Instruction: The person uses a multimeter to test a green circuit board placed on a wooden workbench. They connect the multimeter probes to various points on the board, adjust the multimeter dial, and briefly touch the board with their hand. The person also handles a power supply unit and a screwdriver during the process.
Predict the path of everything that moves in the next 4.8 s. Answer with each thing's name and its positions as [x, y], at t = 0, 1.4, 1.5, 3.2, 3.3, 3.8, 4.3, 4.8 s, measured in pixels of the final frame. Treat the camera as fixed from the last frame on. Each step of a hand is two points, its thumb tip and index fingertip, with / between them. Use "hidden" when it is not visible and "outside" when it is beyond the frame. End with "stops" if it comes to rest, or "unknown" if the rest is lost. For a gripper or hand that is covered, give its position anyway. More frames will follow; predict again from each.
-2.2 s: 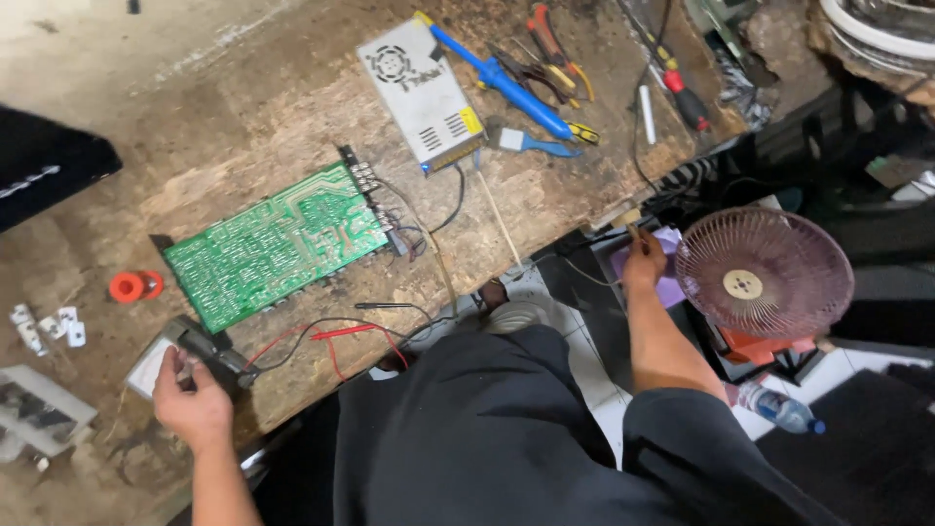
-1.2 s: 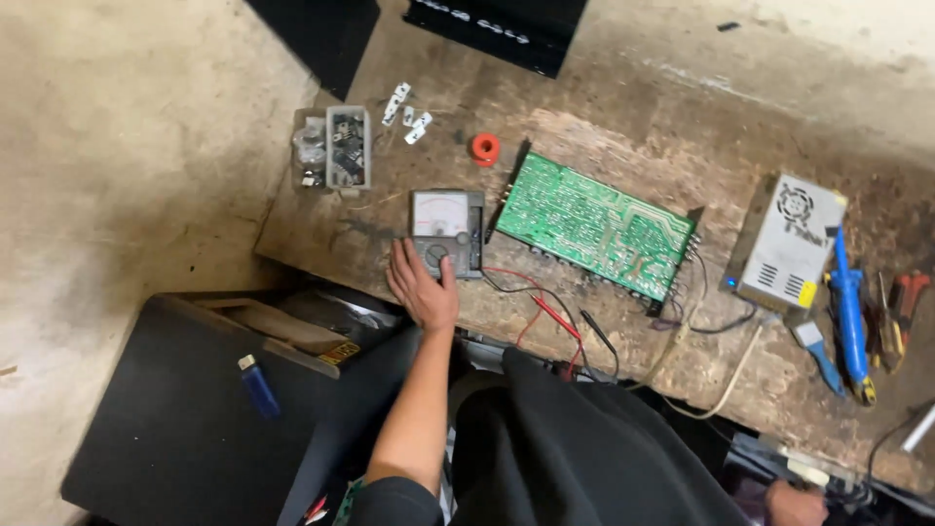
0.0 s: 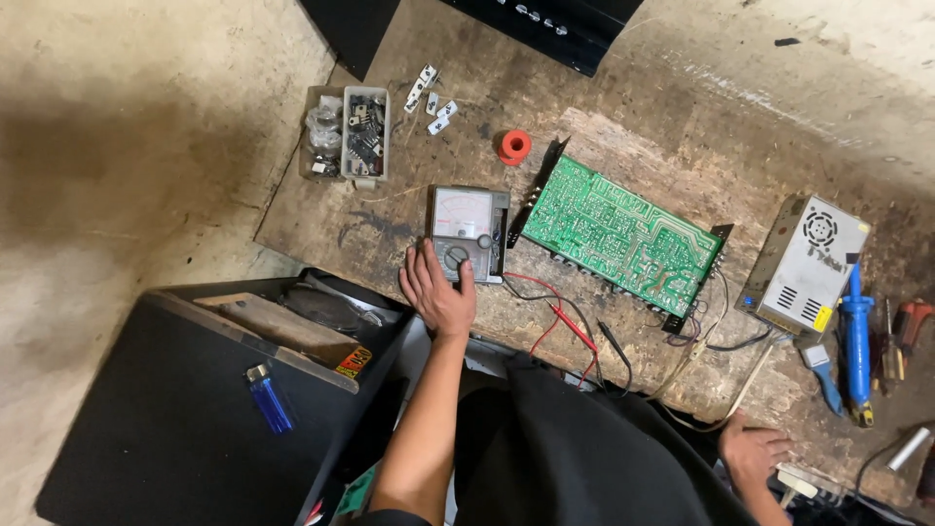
yellow and black screwdriver: [862, 413] [862, 413] [862, 413] [862, 413] [862, 413] [867, 400] outside [852, 301]
white power cord with plug: [728, 413] [728, 413] [728, 413] [713, 493] [712, 481] [735, 400] stops
long beige cable: [687, 358] [687, 358] [687, 358] [687, 358] [687, 358] [687, 358] [721, 298] [700, 298]
left hand: [465, 262]/[427, 242] [468, 257]/[429, 240] [468, 257]/[428, 240] [520, 301]/[495, 286] [542, 300]/[524, 282] [835, 394]/[824, 355] [831, 361]/[779, 323] [737, 314]/[741, 325]
right hand: [741, 406]/[787, 433] [550, 214]/[565, 176] [548, 213]/[565, 172] [725, 512]/[725, 507] [733, 505]/[733, 498] [878, 405]/[885, 403] outside [879, 311]/[874, 298]

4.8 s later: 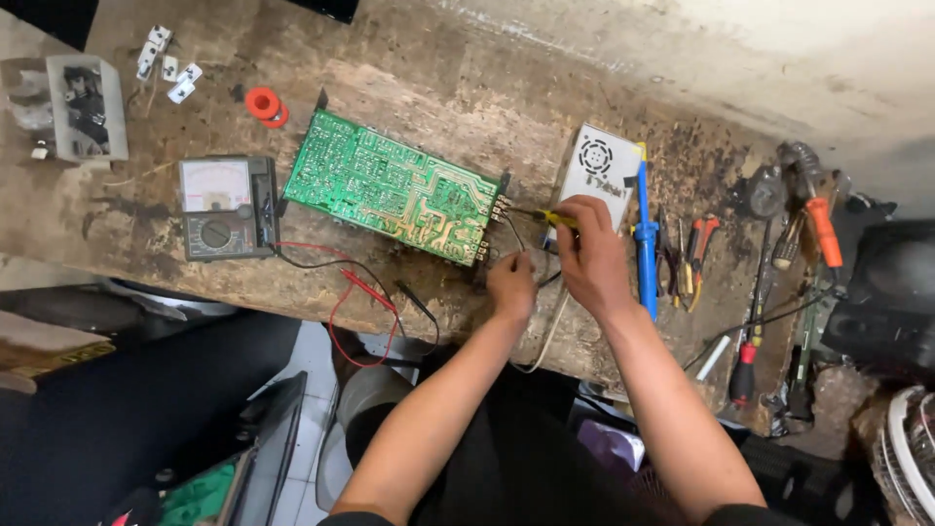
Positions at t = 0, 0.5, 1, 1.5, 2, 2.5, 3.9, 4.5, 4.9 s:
yellow and black screwdriver: [552, 218] [532, 218] [510, 211] [525, 205] [535, 203] [535, 208] [516, 195] [523, 171] [539, 180]
long beige cable: [519, 245] [527, 247] [526, 257] [529, 239] [530, 237] [530, 238] [418, 332] outside outside
left hand: [525, 254]/[532, 264] [527, 255]/[533, 255] [526, 250]/[532, 253] [527, 247]/[541, 258] [531, 251]/[544, 258] [531, 251]/[544, 257] [428, 376]/[434, 393] unknown
right hand: [565, 223]/[560, 211] [536, 222]/[531, 208] [506, 220]/[518, 206] [514, 217]/[518, 202] [525, 209]/[526, 194] [523, 215]/[524, 201] [518, 220]/[508, 190] [511, 198]/[502, 169] [499, 187]/[506, 163]

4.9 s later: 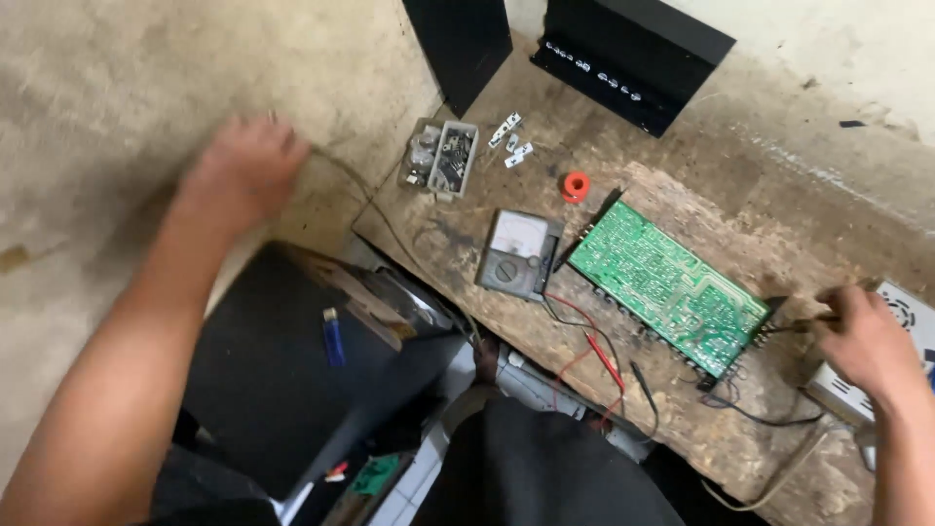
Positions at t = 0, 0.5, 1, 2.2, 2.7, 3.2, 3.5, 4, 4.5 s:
green circuit board: [668, 288] [668, 288] [668, 288] [668, 288] [668, 288] [675, 305] [687, 316] [737, 298] [752, 268]
yellow and black screwdriver: [823, 319] [786, 346] [807, 349] hidden outside outside outside hidden hidden
long beige cable: [358, 187] [336, 192] [365, 183] [422, 232] stops
left hand: [283, 165]/[289, 152] [338, 251]/[330, 250] [452, 237]/[427, 243] [521, 450]/[531, 446] unknown
right hand: [817, 320]/[824, 298] [799, 308]/[816, 319] [837, 335]/[848, 334] [639, 399]/[640, 379] [706, 387]/[718, 394] [717, 401]/[716, 413] [767, 414]/[762, 430] [863, 372]/[869, 396] [880, 326]/[884, 341]

